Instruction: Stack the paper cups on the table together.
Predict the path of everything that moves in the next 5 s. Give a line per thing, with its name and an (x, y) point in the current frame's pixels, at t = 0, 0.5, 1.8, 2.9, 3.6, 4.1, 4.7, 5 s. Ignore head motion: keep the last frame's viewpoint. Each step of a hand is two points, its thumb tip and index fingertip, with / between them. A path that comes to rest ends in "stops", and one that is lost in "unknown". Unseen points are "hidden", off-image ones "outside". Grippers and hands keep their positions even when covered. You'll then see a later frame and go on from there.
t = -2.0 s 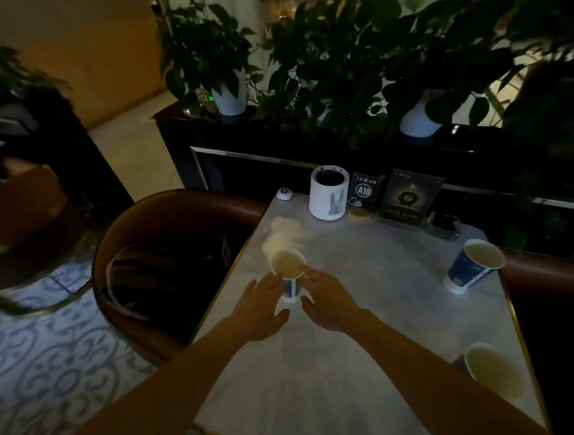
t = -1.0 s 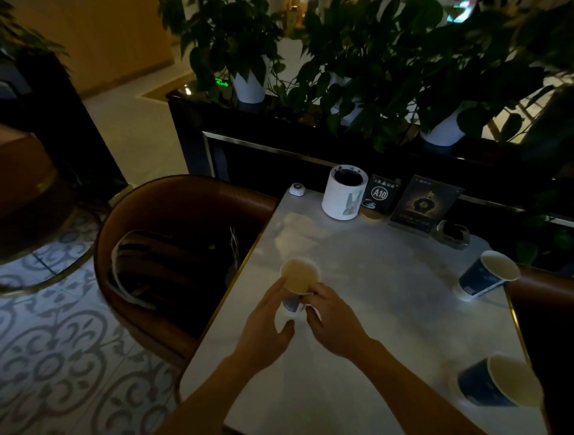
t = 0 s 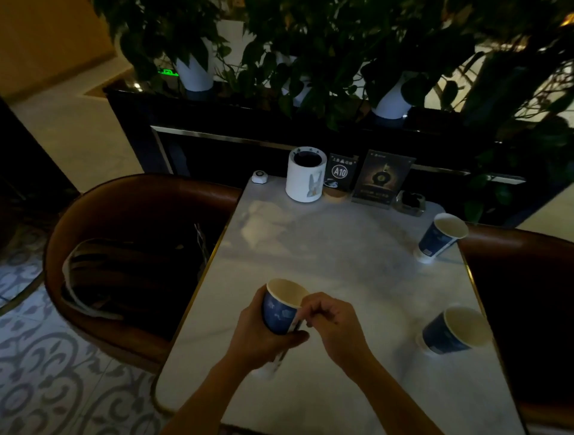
blue paper cup: (280, 319) (329, 326) (372, 352) (378, 359) (388, 374) (394, 374) (394, 369) (401, 361)
blue paper cup: (452, 332) (452, 332) (445, 325) (423, 313) (415, 337) (410, 342) (393, 346) (397, 341)
left hand: (308, 338)/(287, 290) (349, 345)/(334, 299) (391, 371)/(369, 327) (399, 379)/(367, 329) (406, 397)/(386, 343) (412, 399)/(393, 345) (413, 399)/(396, 342) (420, 389)/(401, 334)
right hand: (314, 316)/(302, 319) (365, 326)/(356, 329) (436, 330)/(461, 300) (467, 295)/(458, 285) (435, 305)/(426, 298) (416, 320)/(409, 312) (401, 338)/(393, 324) (405, 331)/(395, 318)

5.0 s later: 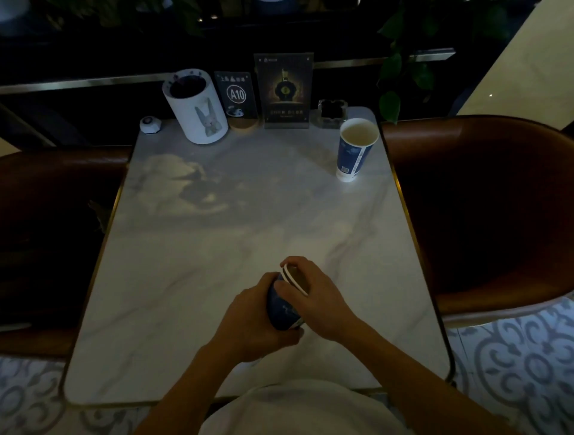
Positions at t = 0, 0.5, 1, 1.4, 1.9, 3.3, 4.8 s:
blue paper cup: (282, 311) (282, 279) (274, 261) (268, 266) (260, 281) (251, 345) (269, 367)
blue paper cup: (291, 285) (289, 261) (283, 248) (277, 252) (268, 262) (264, 321) hidden
blue paper cup: (354, 149) (354, 149) (354, 149) (345, 156) (346, 165) (305, 288) (288, 323)
left hand: (305, 334)/(291, 278) (305, 300)/(284, 249) (295, 279)/(274, 231) (289, 285)/(267, 238) (283, 297)/(256, 253) (275, 361)/(252, 312) (297, 390)/(278, 324)
right hand: (277, 281)/(280, 264) (285, 243)/(281, 231) (340, 133)/(351, 109) (334, 137)/(344, 117) (340, 156)/(354, 125) (329, 268)/(331, 235) (257, 342)/(267, 315)

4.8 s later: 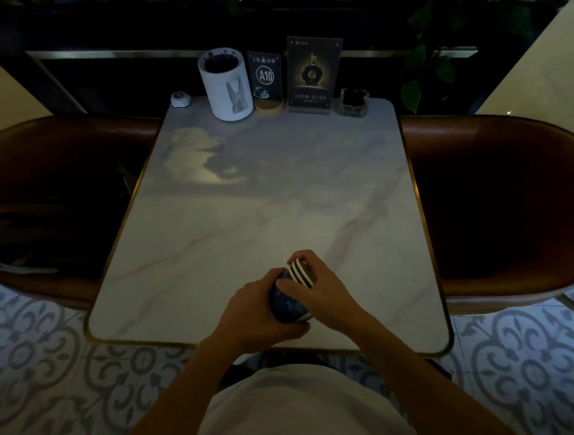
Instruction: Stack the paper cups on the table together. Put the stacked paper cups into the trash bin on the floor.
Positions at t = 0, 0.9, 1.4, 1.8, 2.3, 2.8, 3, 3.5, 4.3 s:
blue paper cup: (285, 305) (253, 360) outside outside outside outside outside (481, 394) (447, 380)
blue paper cup: (303, 273) (302, 330) outside outside outside outside outside (485, 403) (449, 380)
left hand: (309, 327)/(295, 272) (253, 396)/(246, 330) outside outside outside outside/(445, 428) outside/(468, 429) (454, 386)/(459, 389) (430, 371)/(430, 373)
right hand: (277, 279)/(287, 261) (280, 325)/(288, 318) outside/(242, 424) outside outside outside outside (489, 412)/(486, 403) (444, 390)/(442, 389)

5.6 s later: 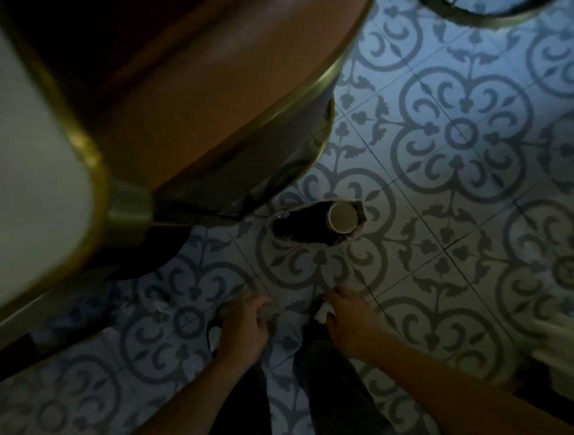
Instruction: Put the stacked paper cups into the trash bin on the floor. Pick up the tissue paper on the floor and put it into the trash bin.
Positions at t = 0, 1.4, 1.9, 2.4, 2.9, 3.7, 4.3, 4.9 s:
crumpled white tissue: hidden (161, 309) (161, 309) (161, 309) (161, 309) (142, 335) (133, 353) (131, 364)
left hand: (260, 318)/(271, 303) (126, 385)/(105, 369) (143, 325)/(131, 310) (156, 322)/(146, 308) (163, 327)/(152, 312) (119, 334)/(139, 320) (114, 350)/(130, 341) (113, 360)/(128, 350)
right hand: (325, 313)/(321, 297) (147, 347)/(132, 334) (157, 295)/(137, 292) (167, 301)/(151, 298) (173, 307)/(158, 305) (143, 337)/(134, 336) (134, 322)/(122, 315) (143, 314)/(125, 305)

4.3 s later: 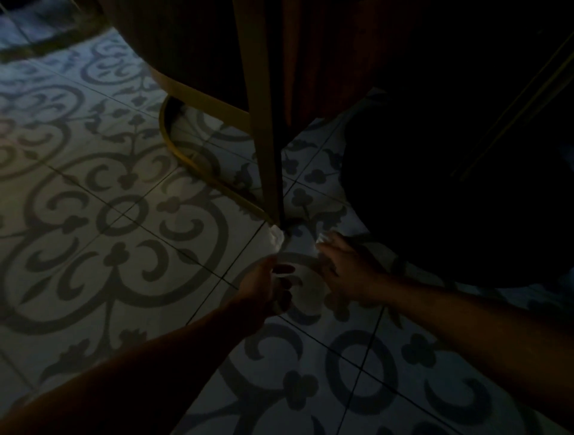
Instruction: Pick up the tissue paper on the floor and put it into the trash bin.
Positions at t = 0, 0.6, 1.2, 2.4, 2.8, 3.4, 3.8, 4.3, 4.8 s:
crumpled white tissue: (274, 291) (257, 297) (274, 291) (233, 283) (209, 261) hidden hidden hidden hidden
crumpled white tissue: (322, 240) (323, 242) (278, 268) hidden hidden hidden hidden hidden hidden
crumpled white tissue: (276, 237) (276, 237) (276, 237) (277, 234) (271, 263) (225, 321) hidden hidden hidden
left hand: (273, 257)/(293, 275) (258, 262)/(278, 279) (268, 252)/(290, 268) (229, 260)/(244, 272) (202, 240)/(217, 253) unknown
right hand: (321, 265)/(317, 242) (321, 270)/(319, 239) (310, 298)/(288, 275) (267, 258)/(269, 235) (288, 280)/(282, 269) outside/(257, 376) unknown

